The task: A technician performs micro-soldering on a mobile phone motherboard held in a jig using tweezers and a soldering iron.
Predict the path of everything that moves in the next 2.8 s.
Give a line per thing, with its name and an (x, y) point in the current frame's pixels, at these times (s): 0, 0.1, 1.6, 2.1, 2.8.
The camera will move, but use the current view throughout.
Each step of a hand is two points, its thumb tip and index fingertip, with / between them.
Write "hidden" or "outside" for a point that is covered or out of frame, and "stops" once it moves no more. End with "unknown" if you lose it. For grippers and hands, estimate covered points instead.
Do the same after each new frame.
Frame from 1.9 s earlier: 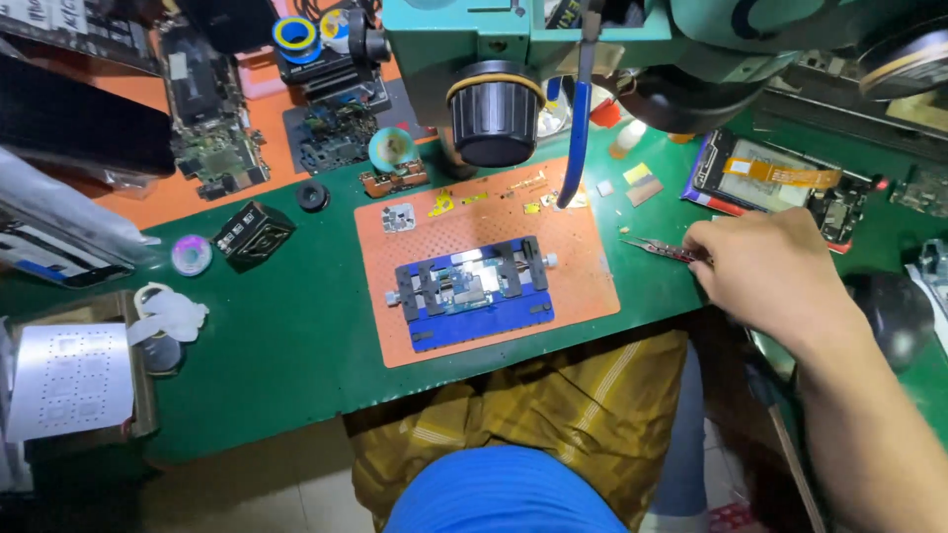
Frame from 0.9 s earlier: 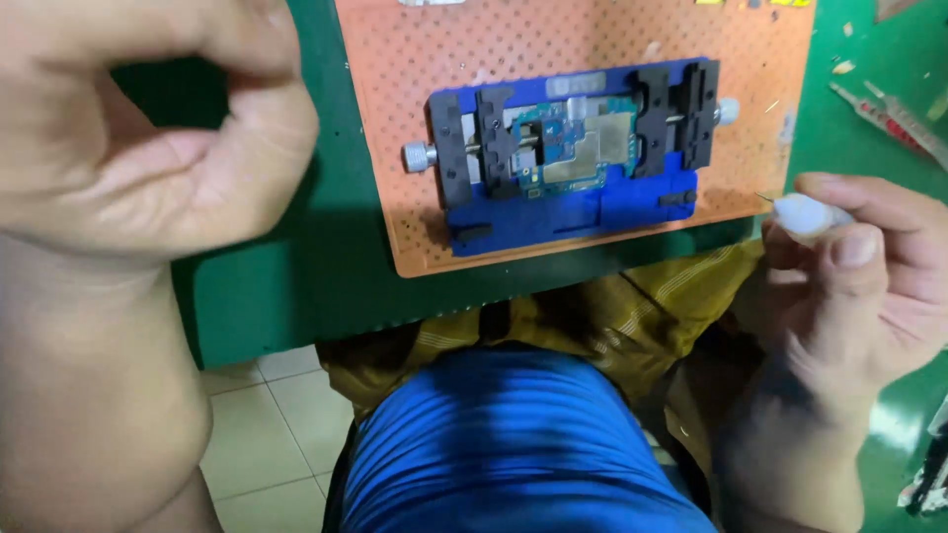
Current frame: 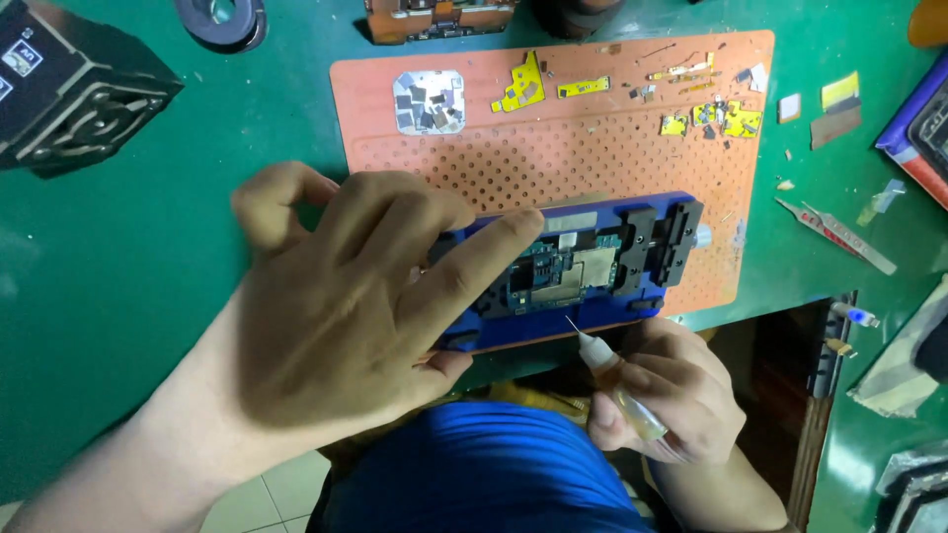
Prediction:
small needle-tip flux bottle: (622, 388) (622, 386) (630, 375) (842, 333) hidden
blue jig with clamped phone motherboard: (560, 272) (562, 274) (563, 270) (559, 281) (589, 425)
left hand: (447, 321)/(523, 215) (452, 319)/(525, 216) (464, 332)/(523, 218) (472, 357)/(509, 210) (456, 430)/(486, 217)
right hand: (604, 398)/(623, 377) (602, 397)/(617, 377) (612, 382)/(633, 359) (819, 361)/(917, 350) (930, 70)/outside

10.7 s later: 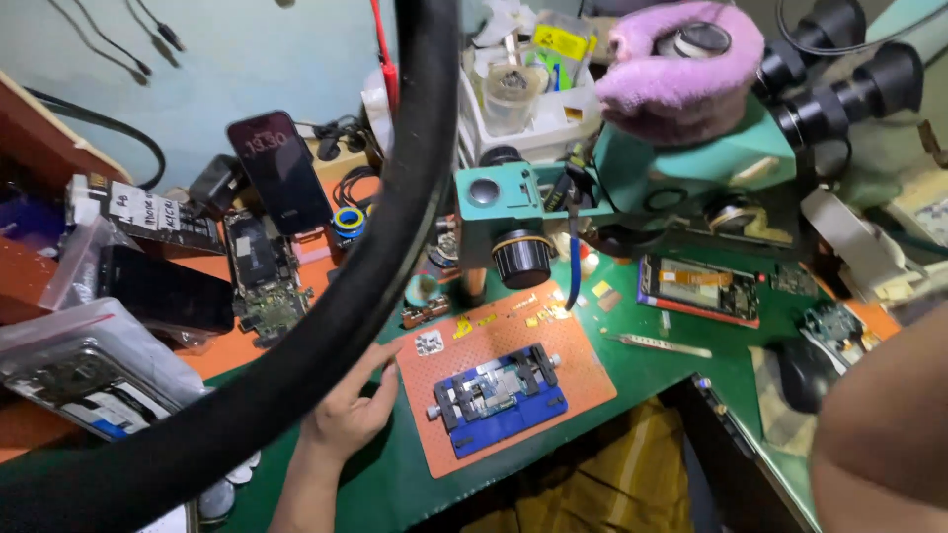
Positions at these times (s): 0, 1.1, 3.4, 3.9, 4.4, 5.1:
small needle-tip flux bottle: (588, 264) (588, 264) (588, 264) (588, 264) (604, 286) (467, 379)
green-handled soldering iron: hidden (827, 370) hidden (773, 410) (701, 412) (564, 423)
left hand: (389, 367)/(396, 346) (404, 361)/(410, 347) (439, 384)/(434, 351) (578, 331)/(570, 304) (596, 291)/(586, 282) (475, 395)/(463, 371)
right hand: outside (823, 375)/(813, 346) (811, 363)/(820, 379) (761, 408)/(769, 390) (685, 418)/(688, 401) (546, 426)/(545, 412)

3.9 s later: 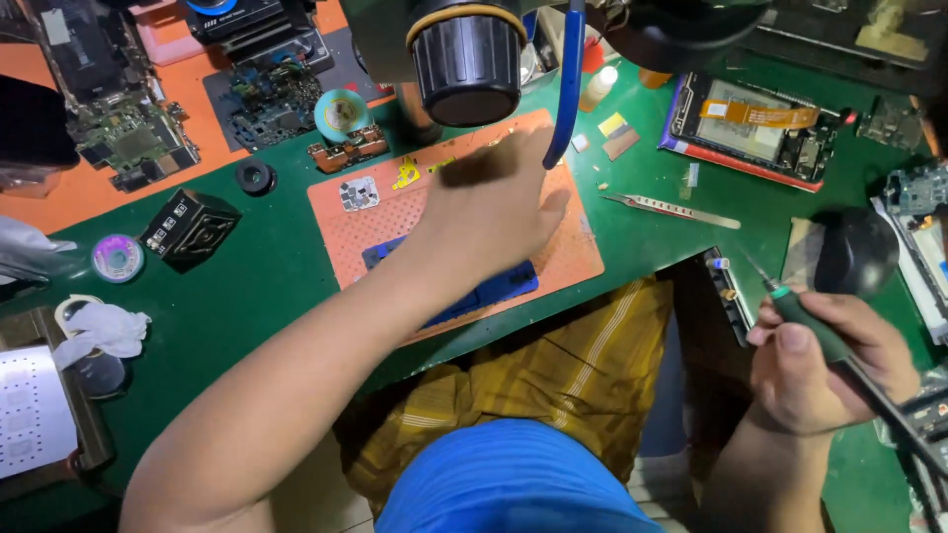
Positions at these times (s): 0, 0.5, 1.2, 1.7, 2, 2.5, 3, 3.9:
small needle-tip flux bottle: (598, 87) (611, 126) (390, 262) (404, 274) stops
green-handled soldering iron: (812, 329) (709, 323) (521, 322) (510, 322) stops
left hand: (559, 197)/(554, 153) (597, 134)/(584, 117) (403, 282)/(384, 250) (415, 292)/(407, 267) stops
right hand: (796, 324)/(817, 300) (684, 328)/(695, 304) (498, 321)/(498, 305) stops

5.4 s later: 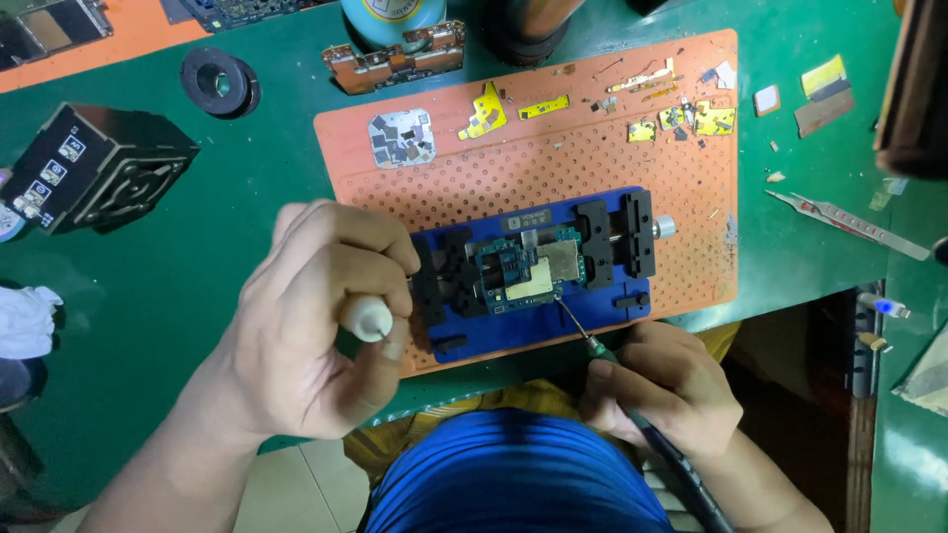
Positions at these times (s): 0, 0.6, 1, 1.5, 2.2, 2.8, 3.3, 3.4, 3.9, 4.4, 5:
small needle-tip flux bottle: (363, 315) (410, 305) stops
left hand: (403, 323)/(397, 297) (449, 387)/(409, 300) (444, 387)/(412, 299) stops
right hand: (595, 378)/(603, 364) (594, 375)/(603, 365) (593, 374)/(601, 365) (589, 374)/(598, 364) (587, 378)/(595, 368) (587, 376)/(596, 369) (582, 378)/(593, 368) (582, 378)/(593, 368) (582, 373)/(590, 369) (582, 379)/(588, 369) (576, 380)/(584, 369)

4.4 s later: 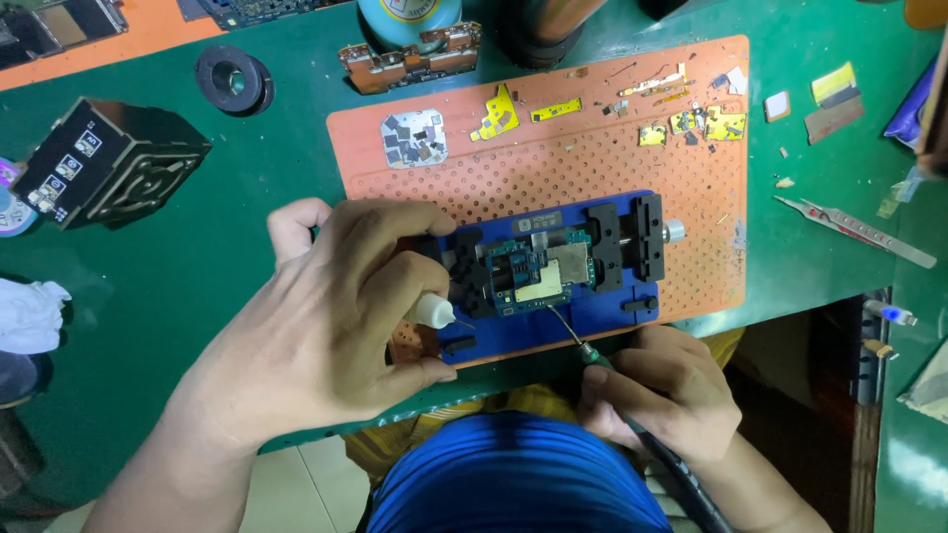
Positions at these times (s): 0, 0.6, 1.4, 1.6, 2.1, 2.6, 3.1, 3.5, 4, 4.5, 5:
small needle-tip flux bottle: (430, 309) (429, 310) (430, 308) (430, 308) (431, 308) (425, 302) (402, 324) (401, 349) (400, 347) (402, 327) (397, 309)
blue jig with clamped phone motherboard: (544, 278) (544, 278) (544, 278) (544, 278) (544, 278) (542, 276) (534, 298) (545, 303) (546, 302) (529, 302) (544, 312)
green-handled soldering iron: (627, 409) (623, 407) (644, 406) (640, 404) (651, 407) (780, 352) (772, 372) (754, 387) (739, 381) (741, 391) (790, 426)
left hand: (457, 385)/(424, 301) (456, 382)/(423, 301) (456, 384)/(422, 299) (456, 378)/(422, 299) (459, 381)/(423, 302) (455, 385)/(406, 302) (388, 349)/(382, 317) (375, 318)/(388, 337) (376, 321)/(391, 333) (394, 375)/(381, 330) (441, 431)/(398, 308)
right hand: (593, 381)/(600, 371) (587, 382)/(596, 371) (604, 384)/(615, 368) (605, 380)/(615, 368) (612, 385)/(627, 368) (725, 353)/(734, 324) (741, 390)/(755, 338) (720, 409)/(716, 360) (698, 399)/(703, 354) (711, 409)/(710, 367) (776, 444)/(778, 399)

